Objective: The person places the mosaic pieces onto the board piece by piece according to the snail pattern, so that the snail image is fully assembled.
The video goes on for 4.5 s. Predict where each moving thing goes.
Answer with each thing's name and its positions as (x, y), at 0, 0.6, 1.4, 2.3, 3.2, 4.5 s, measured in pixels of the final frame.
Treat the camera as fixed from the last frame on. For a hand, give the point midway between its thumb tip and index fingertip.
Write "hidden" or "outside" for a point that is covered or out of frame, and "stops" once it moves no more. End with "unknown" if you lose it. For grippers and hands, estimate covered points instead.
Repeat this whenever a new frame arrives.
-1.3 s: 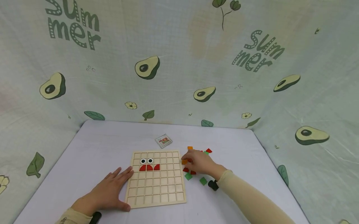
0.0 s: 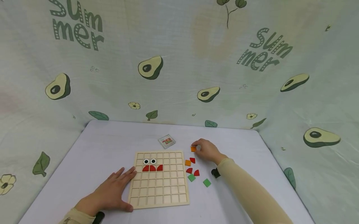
orange square tile: (194, 149) (193, 150) (198, 157) (183, 168) (166, 167) (166, 167)
right hand: (195, 151) (195, 152) (199, 158) (184, 170) (167, 169) (198, 174)

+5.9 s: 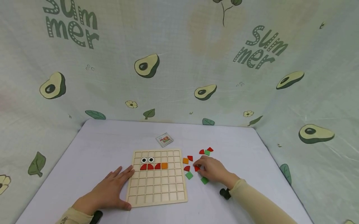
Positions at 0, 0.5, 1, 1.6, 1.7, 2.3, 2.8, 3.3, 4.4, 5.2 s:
red quarter-circle tile: (197, 168) (197, 167) (199, 167) (192, 163) (189, 162) (170, 165) stops
right hand: (197, 171) (197, 171) (199, 169) (193, 166) (187, 165) (170, 168) (176, 170) (190, 169) (205, 184) (205, 178)

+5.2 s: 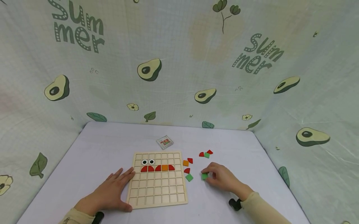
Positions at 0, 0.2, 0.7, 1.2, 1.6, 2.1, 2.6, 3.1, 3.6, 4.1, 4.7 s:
green square tile: (204, 176) (203, 175) (183, 170) (156, 173) (151, 176) stops
right hand: (205, 179) (204, 178) (182, 173) (155, 175) (150, 178) (151, 177) (152, 176) (181, 170) (192, 171) (192, 165) (192, 164)

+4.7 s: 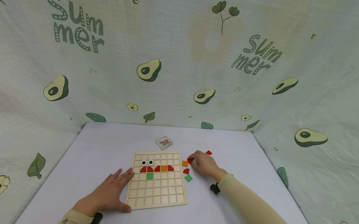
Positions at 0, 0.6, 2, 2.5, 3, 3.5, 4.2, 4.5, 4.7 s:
red quarter-circle tile: (190, 161) (190, 161) (190, 162) (191, 162) (191, 162) (192, 162) (184, 163) (168, 168) (161, 171)
right hand: (191, 164) (190, 165) (191, 165) (192, 165) (192, 166) (192, 166) (183, 167) (166, 172) (160, 175)

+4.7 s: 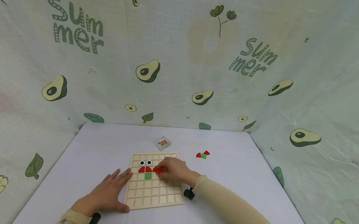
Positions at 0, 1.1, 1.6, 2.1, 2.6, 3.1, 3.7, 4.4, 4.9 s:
right hand: (158, 175) (159, 175) (194, 169) (205, 168) (206, 166) (200, 168) (189, 164) (184, 165) (185, 166)

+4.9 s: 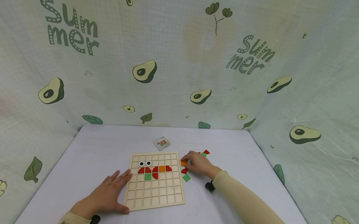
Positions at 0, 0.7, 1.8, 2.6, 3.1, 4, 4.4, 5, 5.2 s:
orange square tile: (183, 164) (186, 164) (179, 167) (163, 175) stops
right hand: (185, 166) (188, 166) (179, 169) (163, 177) (162, 177) (180, 170) (191, 169) (185, 172) (184, 172)

